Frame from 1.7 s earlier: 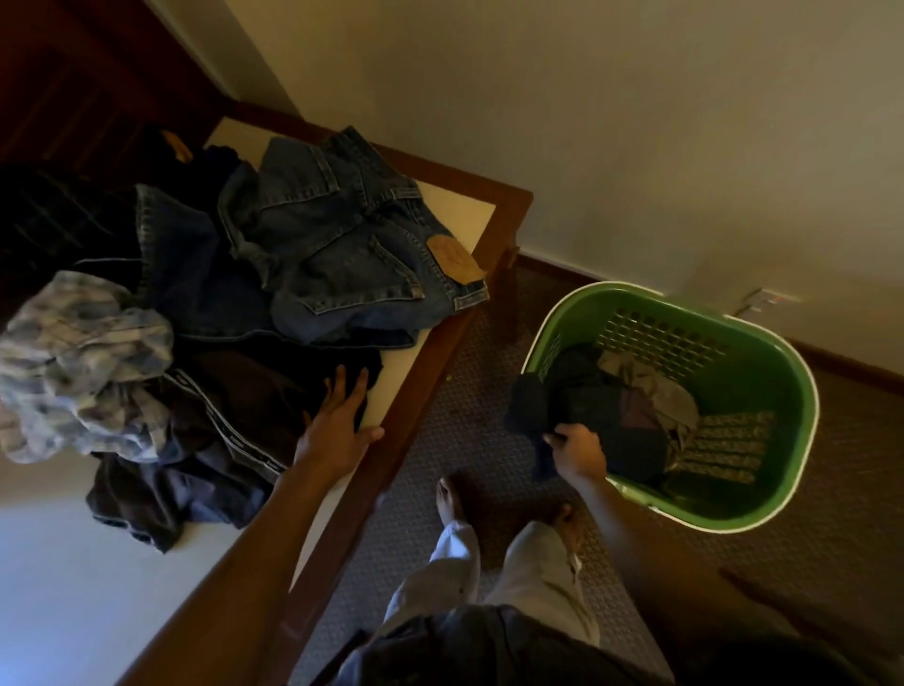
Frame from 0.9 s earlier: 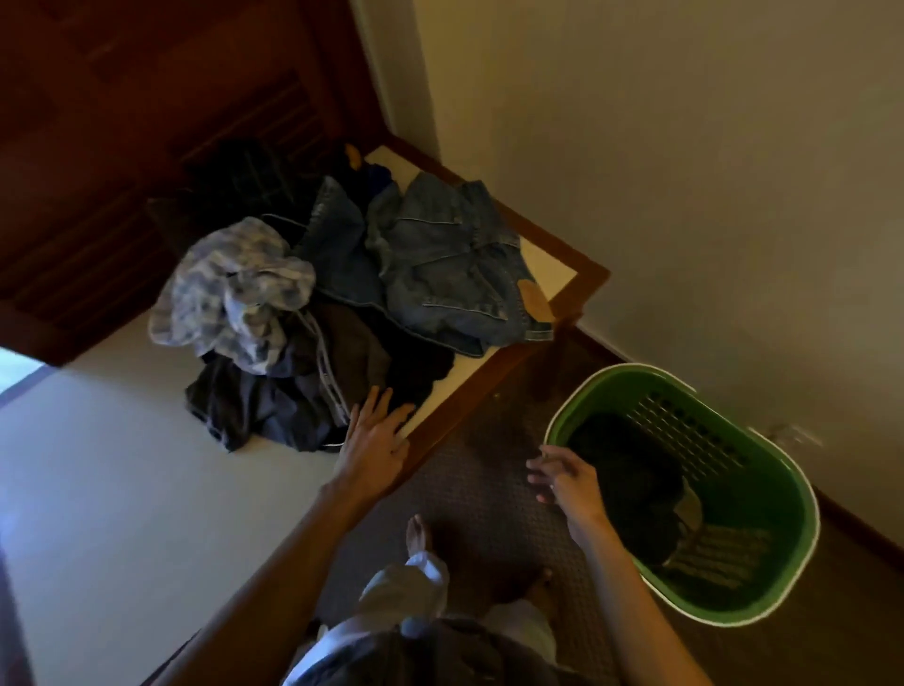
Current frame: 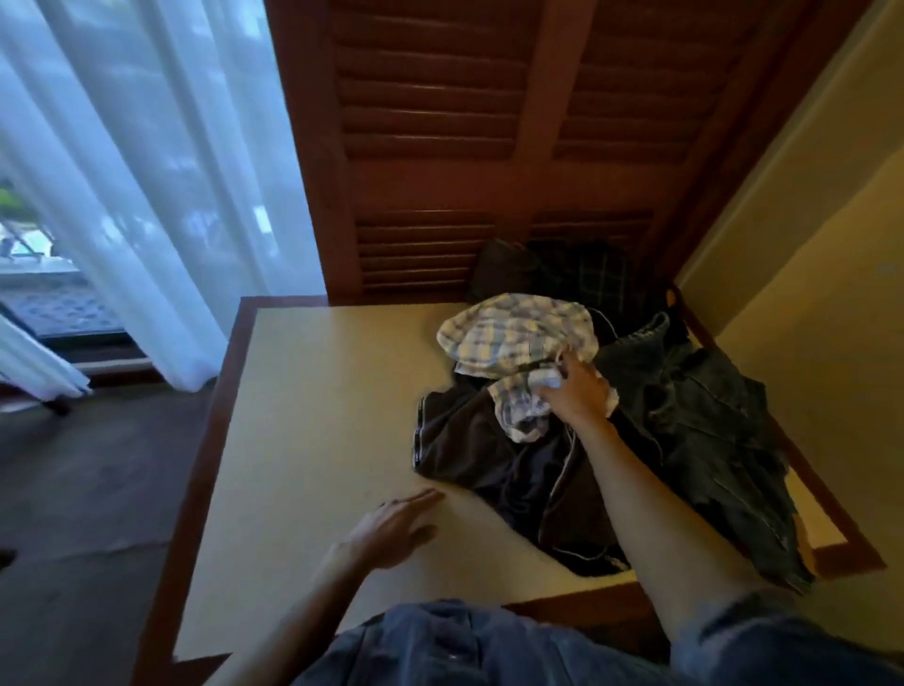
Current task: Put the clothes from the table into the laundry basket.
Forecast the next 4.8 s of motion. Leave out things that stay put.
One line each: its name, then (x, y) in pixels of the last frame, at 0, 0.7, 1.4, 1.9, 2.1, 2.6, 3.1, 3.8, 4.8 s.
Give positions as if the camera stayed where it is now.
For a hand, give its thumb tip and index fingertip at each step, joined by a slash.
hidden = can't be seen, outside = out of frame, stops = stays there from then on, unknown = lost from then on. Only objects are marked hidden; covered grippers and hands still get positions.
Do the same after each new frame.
light plaid garment: (520, 351) (421, 435) (338, 468) (330, 480) (330, 474) (290, 485) (290, 485) (290, 485) (292, 475)
brown garment with white stripes: (516, 467) (516, 467) (516, 467) (516, 467) (521, 451) (479, 512) (475, 524) (461, 521) (441, 501)
left hand: (434, 524)/(440, 483) (426, 499)/(409, 457) (337, 482)/(302, 449) (378, 489)/(359, 456) (373, 476)/(345, 433) (466, 471)/(445, 442) (451, 485)/(434, 440) (448, 500)/(413, 437) (353, 474)/(313, 438)
right hand: (533, 385)/(561, 356) (455, 415)/(468, 404) (380, 428)/(379, 423) (475, 463)/(488, 420) (496, 479)/(498, 454) (487, 519)/(478, 493) (499, 527)/(506, 496) (472, 498)/(498, 464) (389, 507)/(422, 433)

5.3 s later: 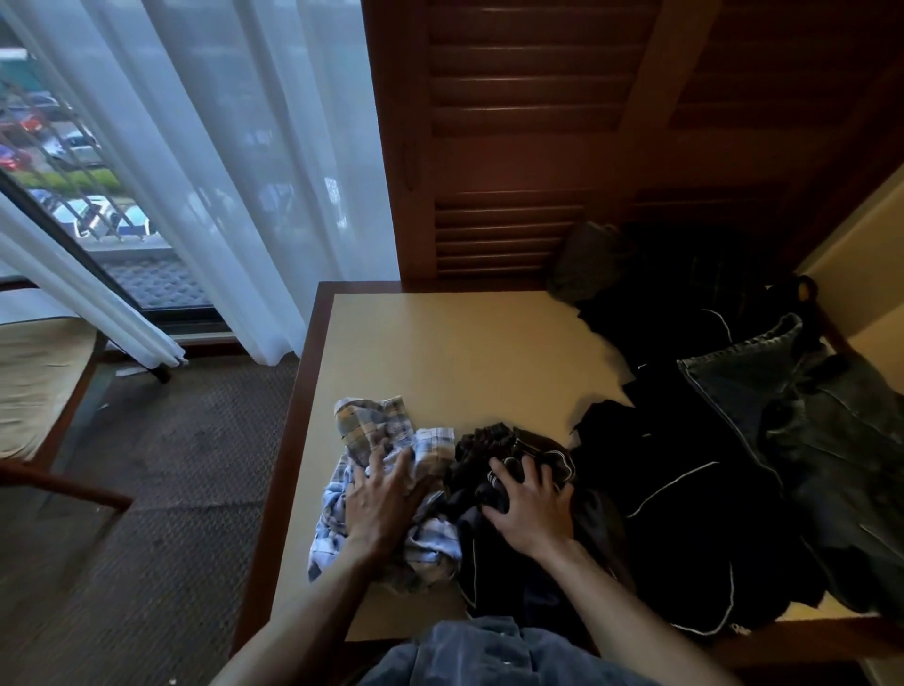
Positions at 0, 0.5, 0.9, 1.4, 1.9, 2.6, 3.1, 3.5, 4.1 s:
light plaid garment: (384, 492) (397, 526) (483, 537) (751, 641) outside outside outside stops
brown garment with white stripes: (516, 530) (519, 542) (632, 567) outside outside outside outside hidden hidden
black jacket with white piping: (692, 516) (692, 516) (692, 516) (692, 516) (692, 516) (692, 516) (692, 516) (692, 516) (644, 520)
left hand: (440, 483)/(410, 461) (442, 506)/(413, 478) (533, 497)/(506, 460) outside outside outside outside (771, 653)/(737, 550) (592, 542)/(590, 505)
right hand: (481, 503)/(495, 456) (500, 499)/(518, 475) (637, 488)/(636, 495) outside outside outside outside outside (695, 542)/(727, 528)

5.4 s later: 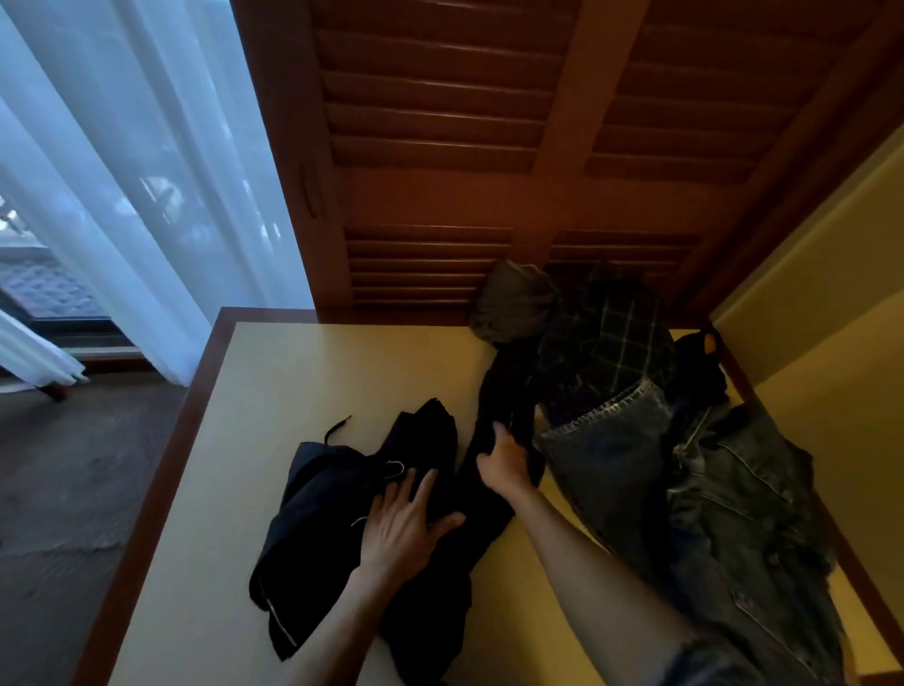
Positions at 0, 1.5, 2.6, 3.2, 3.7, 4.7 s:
black jacket with white piping: (360, 530) (268, 578) stops
dark green plaid garment: (607, 339) (461, 533) (509, 560) (506, 486) (488, 537) (540, 514)
left hand: (457, 508)/(433, 466) (379, 527)/(398, 488) (488, 581)/(488, 524) (491, 544)/(495, 497) (390, 527)/(336, 471) (384, 522)/(310, 471)
right hand: (483, 454)/(499, 418) (478, 615)/(464, 594) (549, 513)/(592, 468) (506, 507)/(520, 466) (408, 599)/(451, 526) (459, 546)/(519, 474)

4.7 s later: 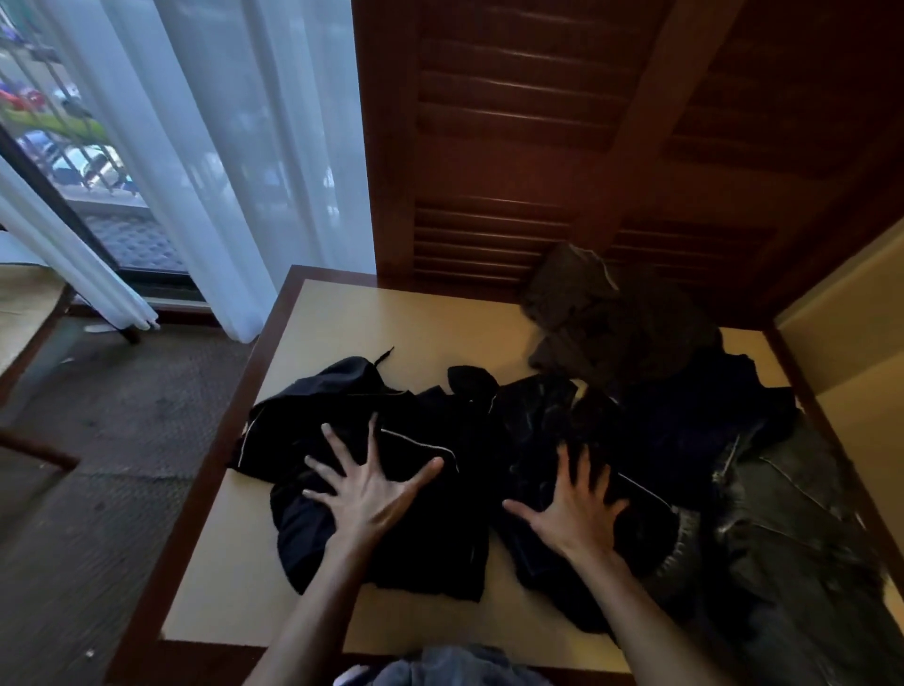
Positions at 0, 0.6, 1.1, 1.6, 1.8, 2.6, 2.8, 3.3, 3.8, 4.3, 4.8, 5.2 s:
black jacket with white piping: (370, 481) (414, 450) (411, 459) (411, 441) (379, 469) (349, 495) (361, 488) (384, 512) (376, 507) (444, 479) (706, 624) outside
dark green plaid garment: (565, 488) (565, 488) (565, 488) (565, 488) (565, 488) (565, 488) (565, 488) (565, 488) (555, 478) (605, 507) outside outside
left hand: (438, 463)/(371, 412) (453, 481)/(412, 424) (469, 446)/(509, 383) (423, 407)/(442, 357) (400, 489)/(397, 445) (318, 398)/(272, 390) (448, 445)/(390, 396) (431, 491)/(360, 420) (409, 466)/(355, 414) (504, 444)/(454, 368) outside/(871, 537) outside
right hand: (503, 499)/(565, 442) (509, 494)/(548, 463) (512, 492)/(553, 454) (530, 465)/(576, 434) (528, 466)/(575, 436) (413, 532)/(393, 494) (406, 551)/(393, 537) (535, 480)/(580, 409) (516, 467)/(546, 421) (637, 461)/(643, 444) outside outside

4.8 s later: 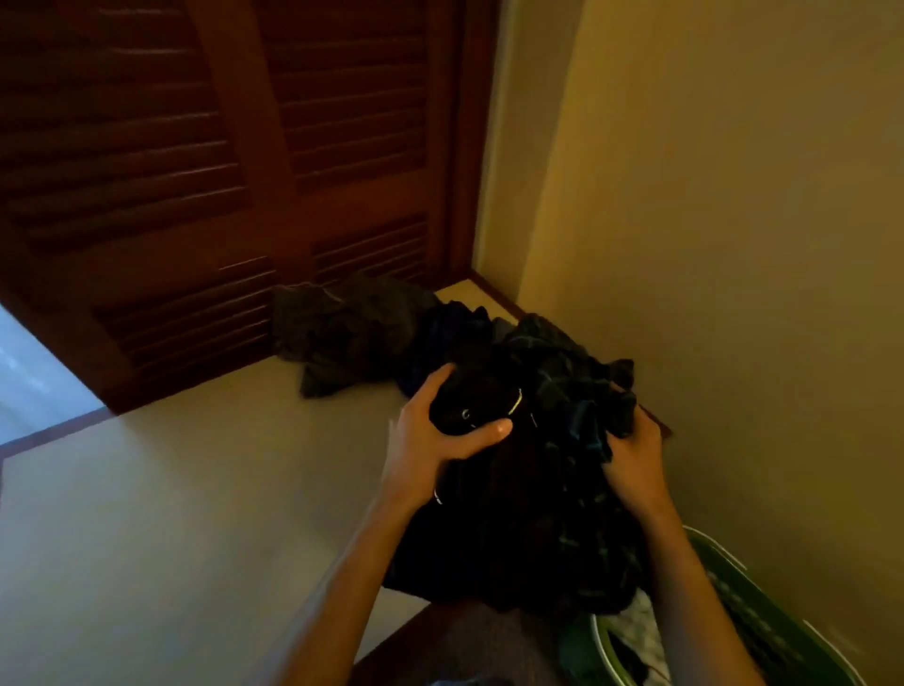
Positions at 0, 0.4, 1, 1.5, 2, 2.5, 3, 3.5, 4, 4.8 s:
black jacket with white piping: (473, 488) (651, 521) (726, 547) (766, 577) (691, 623) (691, 623) (691, 623) (677, 608) (694, 661) (724, 610)
dark green plaid garment: (586, 460) outside outside outside hidden hidden hidden hidden hidden hidden
blue jeans: (531, 406) (531, 406) (531, 406) (531, 406) (531, 406) (531, 406) (531, 406) (531, 406) (531, 406) (526, 433)
left hand: (504, 433)/(462, 367) (790, 487)/(719, 404) outside/(892, 462) outside (751, 634)/(741, 599) (606, 492)/(579, 468) (628, 480)/(591, 446) (613, 475)/(584, 443) (614, 476)/(585, 444) (536, 528)/(523, 471)
right hand: (585, 407)/(581, 403) outside outside outside outside (768, 682)/(769, 666) (738, 606)/(741, 597) (714, 552)/(711, 538) outside (631, 558)/(635, 541)

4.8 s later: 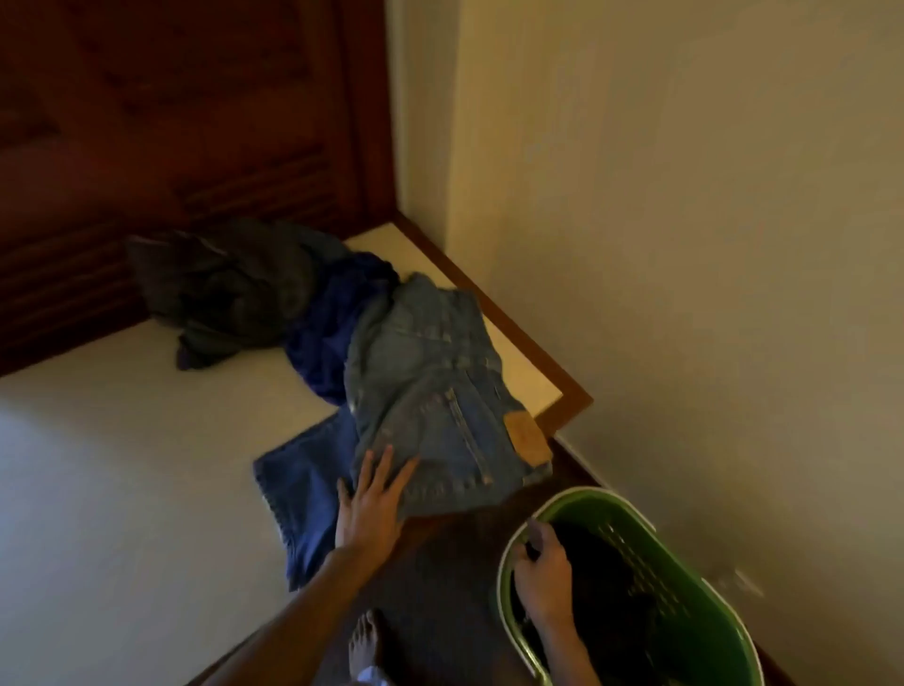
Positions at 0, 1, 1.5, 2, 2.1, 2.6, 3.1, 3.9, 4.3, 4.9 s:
blue jeans: (424, 410) (166, 498) (170, 500) (76, 539) (56, 545) (27, 574) (62, 580) (7, 557) (28, 556) outside
navy blue shirt with yellow tag: (332, 325) (332, 325) (313, 377) (248, 448) (285, 417) (404, 380) (376, 410) stops
grey-brown drawstring shorts: (226, 287) (226, 287) (226, 287) (226, 287) (226, 287) (226, 287) (226, 287) (226, 287) (226, 287) (258, 366)
left hand: (421, 515)/(413, 455) (62, 453)/(54, 433) (158, 557)/(123, 483) (132, 491)/(101, 465) (216, 494)/(165, 464) (55, 613)/(64, 567) (47, 604)/outside outside (91, 541)/(82, 516) outside
right hand: (516, 547)/(525, 526) (162, 444)/(174, 439) (282, 389)/(301, 389) (244, 410)/(248, 427) (305, 376)/(305, 397) (388, 363)/(414, 345) (281, 442)/(316, 403) (25, 584)/outside (242, 383)/(226, 380) (230, 415)/(235, 385)

